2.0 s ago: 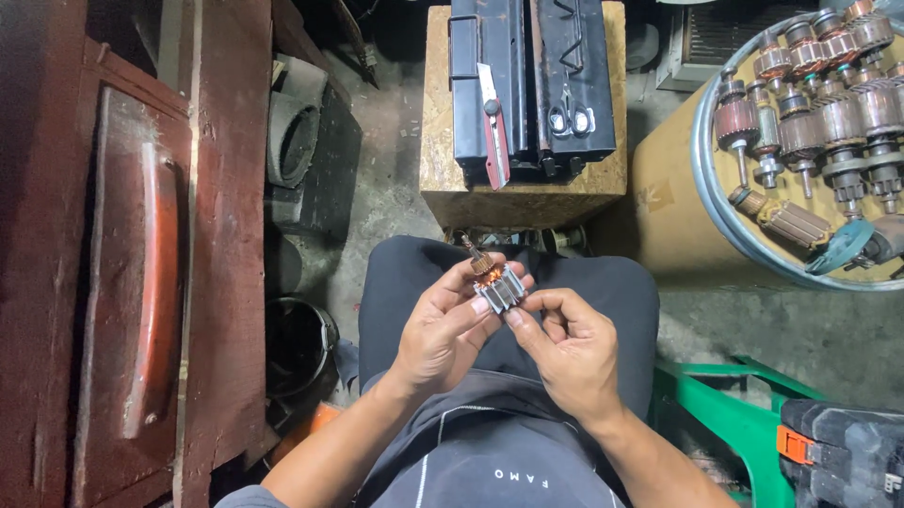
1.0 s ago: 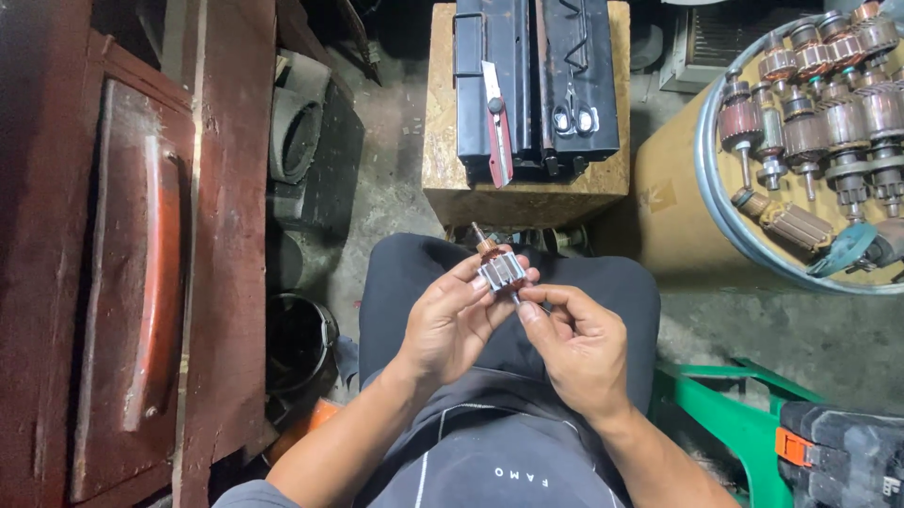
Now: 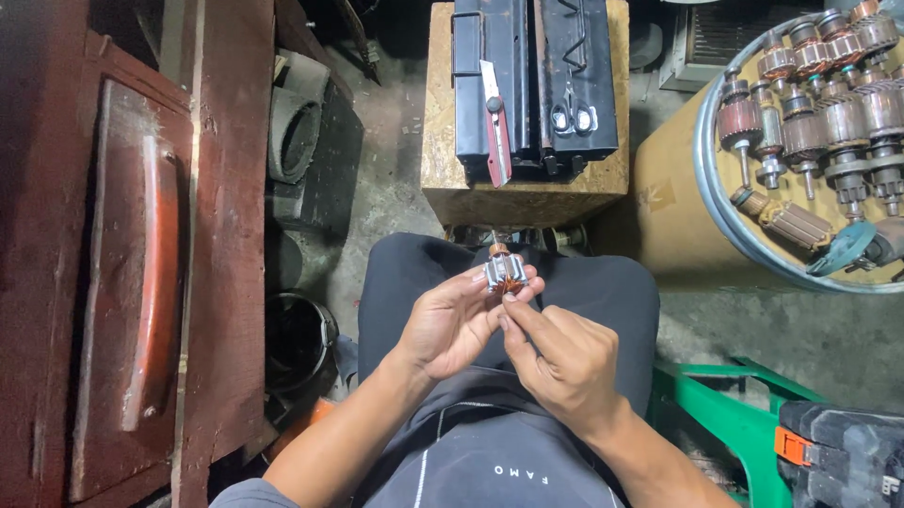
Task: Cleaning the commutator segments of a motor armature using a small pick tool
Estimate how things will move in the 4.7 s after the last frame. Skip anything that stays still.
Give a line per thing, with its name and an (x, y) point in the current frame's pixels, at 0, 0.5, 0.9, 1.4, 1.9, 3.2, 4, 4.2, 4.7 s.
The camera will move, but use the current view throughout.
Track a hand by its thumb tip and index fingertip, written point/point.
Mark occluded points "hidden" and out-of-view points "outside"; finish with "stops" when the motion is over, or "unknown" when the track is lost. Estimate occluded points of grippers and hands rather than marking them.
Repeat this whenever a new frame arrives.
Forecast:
small copper-wound motor armature: (504, 271) (501, 272) (503, 269) (498, 271) (500, 285) (508, 294) (512, 303) stops
left hand: (487, 280)/(517, 266) (482, 278)/(497, 260) (486, 278)/(492, 259) (485, 264)/(486, 263) (499, 275)/(494, 281) (513, 316)/(509, 270) (504, 323)/(517, 277) stops
right hand: (509, 316)/(505, 304) (524, 312)/(522, 296) (530, 309)/(528, 292) (524, 310)/(519, 293) (527, 294)/(516, 290) (534, 280)/(526, 277) (544, 284)/(552, 288) (544, 287)/(552, 292) (540, 293)/(547, 300)

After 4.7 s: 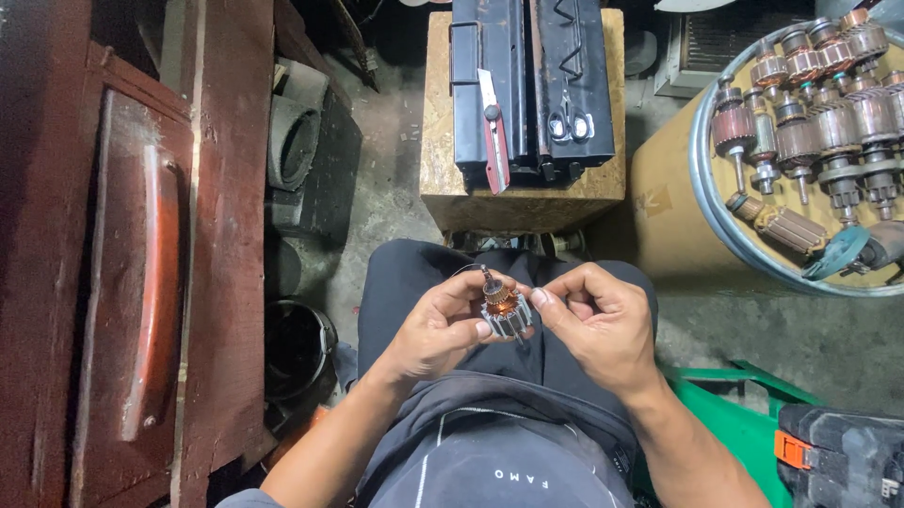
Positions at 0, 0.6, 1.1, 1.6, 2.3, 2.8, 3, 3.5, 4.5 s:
small copper-wound motor armature: (504, 309) (496, 282) (495, 275) (496, 285) (499, 294) (504, 303) (507, 304) (510, 310) (493, 281)
left hand: (496, 330)/(512, 283) (479, 295)/(509, 256) (481, 289)/(510, 256) (492, 287)/(500, 278) (508, 296)/(504, 283) (515, 322)/(506, 280) (506, 323)/(507, 278) (501, 329)/(513, 285) (478, 295)/(501, 257)
right hand: (539, 298)/(545, 305) (537, 305)/(527, 292) (533, 309)/(520, 303) (527, 305)/(515, 304) (526, 289)/(519, 288) (528, 281)/(524, 282) (531, 284)/(527, 285) (542, 284)/(541, 280) (531, 305)/(524, 296)

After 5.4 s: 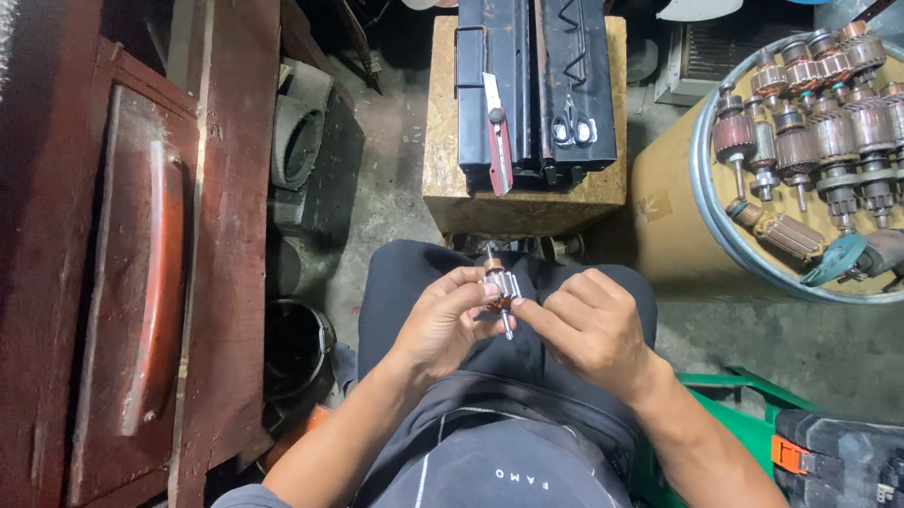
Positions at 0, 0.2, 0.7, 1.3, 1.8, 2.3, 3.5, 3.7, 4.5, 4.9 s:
small copper-wound motor armature: (500, 286) (498, 292) (504, 302) (508, 306) (509, 299) (506, 292) (497, 298) stops
left hand: (500, 290)/(499, 278) (504, 295)/(500, 280) (512, 305)/(506, 286) (514, 323)/(512, 284) (494, 306)/(521, 277) (487, 301)/(521, 271) (478, 308)/(518, 273) stops
right hand: (535, 312)/(521, 311) (527, 299)/(521, 303) (525, 285)/(523, 286) (526, 283)/(531, 286) (539, 280)/(542, 278) (537, 280)/(538, 275) (538, 296)/(534, 290) stops

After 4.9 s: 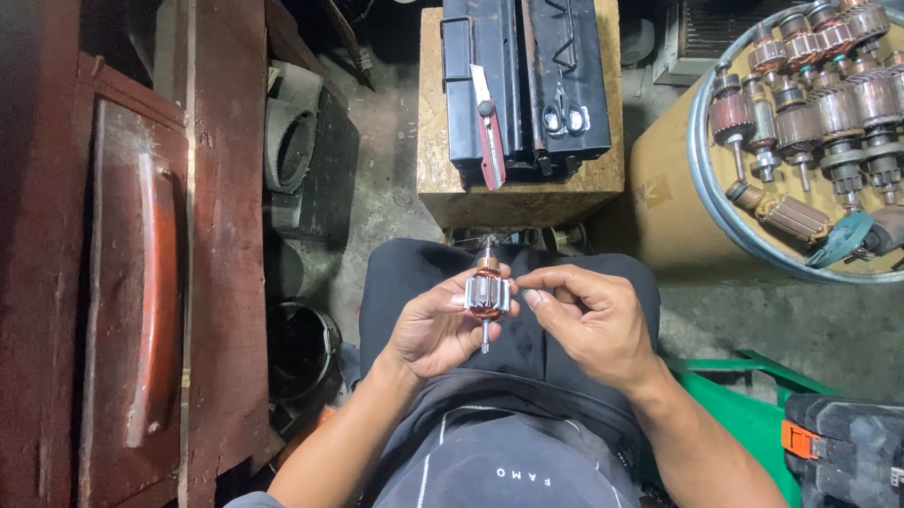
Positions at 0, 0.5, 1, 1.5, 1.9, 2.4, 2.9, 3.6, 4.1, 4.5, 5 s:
small copper-wound motor armature: (487, 294) (487, 291) (492, 280) (491, 275) (491, 273) (492, 273) (492, 279) (492, 292) (497, 298) (495, 299) (503, 299)
left hand: (468, 303)/(508, 268) (467, 302)/(507, 269) (475, 296)/(505, 263) (472, 287)/(499, 260) (472, 283)/(497, 264) (473, 281)/(495, 265) (482, 283)/(490, 274) (503, 294)/(495, 281) (506, 313)/(500, 279) (495, 314)/(490, 273) (499, 319)/(504, 282)
right hand: (531, 296)/(522, 287) (528, 299)/(520, 290) (529, 295)/(522, 281) (530, 296)/(526, 281) (527, 300)/(523, 284) (526, 299)/(520, 283) (527, 305)/(516, 298) (519, 293)/(516, 293) (515, 288)/(517, 290) (514, 285)/(515, 287) (533, 282)/(536, 284)

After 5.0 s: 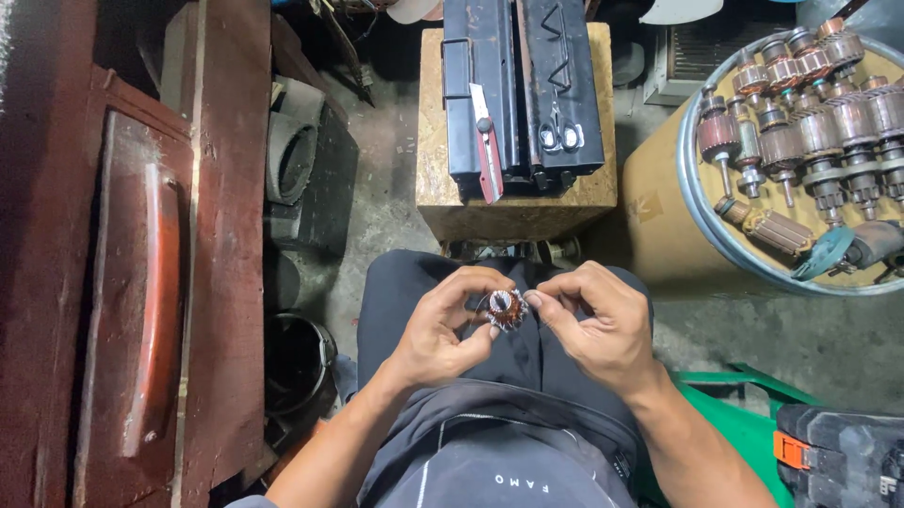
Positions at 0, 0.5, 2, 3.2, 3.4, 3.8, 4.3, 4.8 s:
small copper-wound motor armature: (504, 308) (508, 322) (484, 293) (491, 300) (494, 305) (500, 312) stops
left hand: (500, 327)/(505, 291) (501, 338)/(507, 305) (467, 307)/(485, 266) (499, 299)/(490, 287) (505, 308)/(494, 289) (504, 325)/(495, 290) (498, 338)/(500, 298) (491, 339)/(495, 295)
right hand: (534, 291)/(537, 293) (534, 296)/(539, 299) (523, 320)/(515, 309) (516, 303)/(511, 302) (517, 298)/(514, 296) (522, 291)/(522, 291) (534, 292)/(537, 287) (534, 297)/(535, 291)

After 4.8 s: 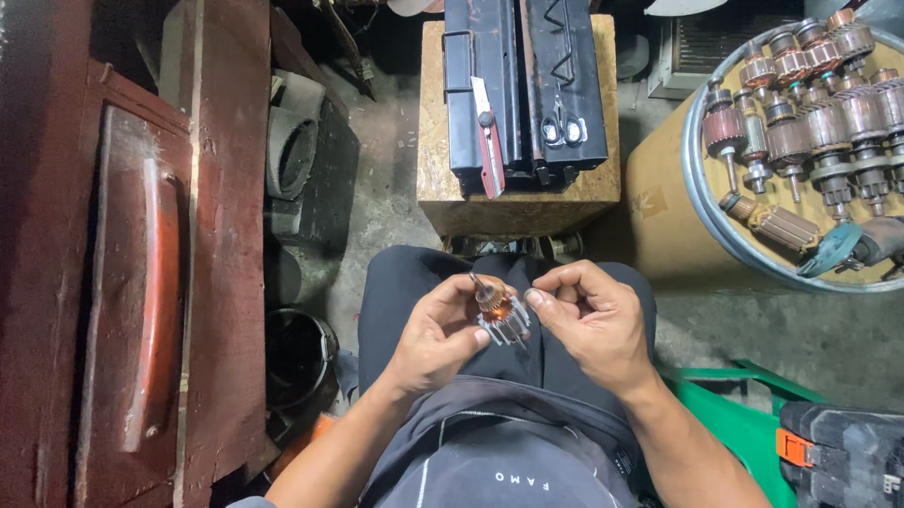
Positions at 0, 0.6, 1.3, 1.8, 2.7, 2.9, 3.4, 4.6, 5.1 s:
small copper-wound motor armature: (501, 315) (486, 286) (493, 293) (496, 305) (509, 313) (507, 317) (490, 300) (486, 281) (489, 281)
left hand: (491, 336)/(495, 292) (471, 300)/(491, 263) (492, 294)/(490, 283) (506, 308)/(500, 289) (498, 335)/(505, 293) (496, 336)/(503, 294) (476, 315)/(490, 274) (477, 292)/(477, 267) (486, 289)/(475, 276)
right hand: (534, 294)/(536, 287) (526, 311)/(520, 304) (525, 319)/(509, 318) (525, 294)/(518, 296) (539, 285)/(544, 284) (538, 289)/(542, 286) (527, 303)/(524, 294) (518, 315)/(510, 306) (498, 305)/(501, 289)

